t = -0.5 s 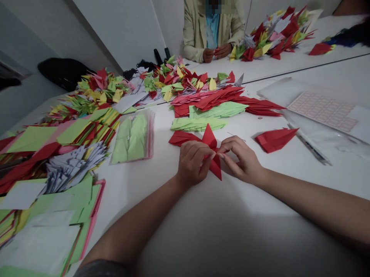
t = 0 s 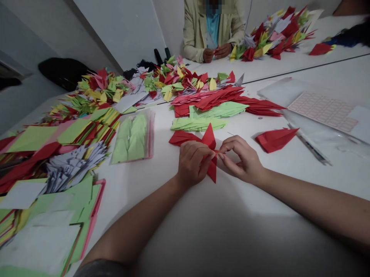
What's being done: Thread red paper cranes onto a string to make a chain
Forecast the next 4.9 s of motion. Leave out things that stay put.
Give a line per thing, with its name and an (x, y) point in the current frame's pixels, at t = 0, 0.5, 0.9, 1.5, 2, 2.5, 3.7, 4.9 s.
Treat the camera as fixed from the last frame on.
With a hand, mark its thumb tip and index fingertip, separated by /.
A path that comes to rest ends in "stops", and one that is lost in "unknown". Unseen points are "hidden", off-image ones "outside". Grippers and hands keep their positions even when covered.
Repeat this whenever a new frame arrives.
red paper crane: (212, 152) (213, 154) (214, 153) (213, 152) (214, 153) (214, 151) (218, 152) (207, 142)
left hand: (211, 155)/(212, 155) (215, 157)/(214, 153) (213, 153)/(212, 154) (211, 152)/(212, 153) (213, 155)/(213, 155) (212, 156)/(213, 156) (211, 152)/(211, 153) (200, 145)/(203, 141)
right hand: (222, 157)/(221, 155) (221, 156)/(217, 155) (220, 156)/(217, 154) (223, 156)/(221, 154) (221, 156)/(219, 155) (221, 157)/(219, 155) (227, 151)/(226, 152) (231, 144)/(232, 134)

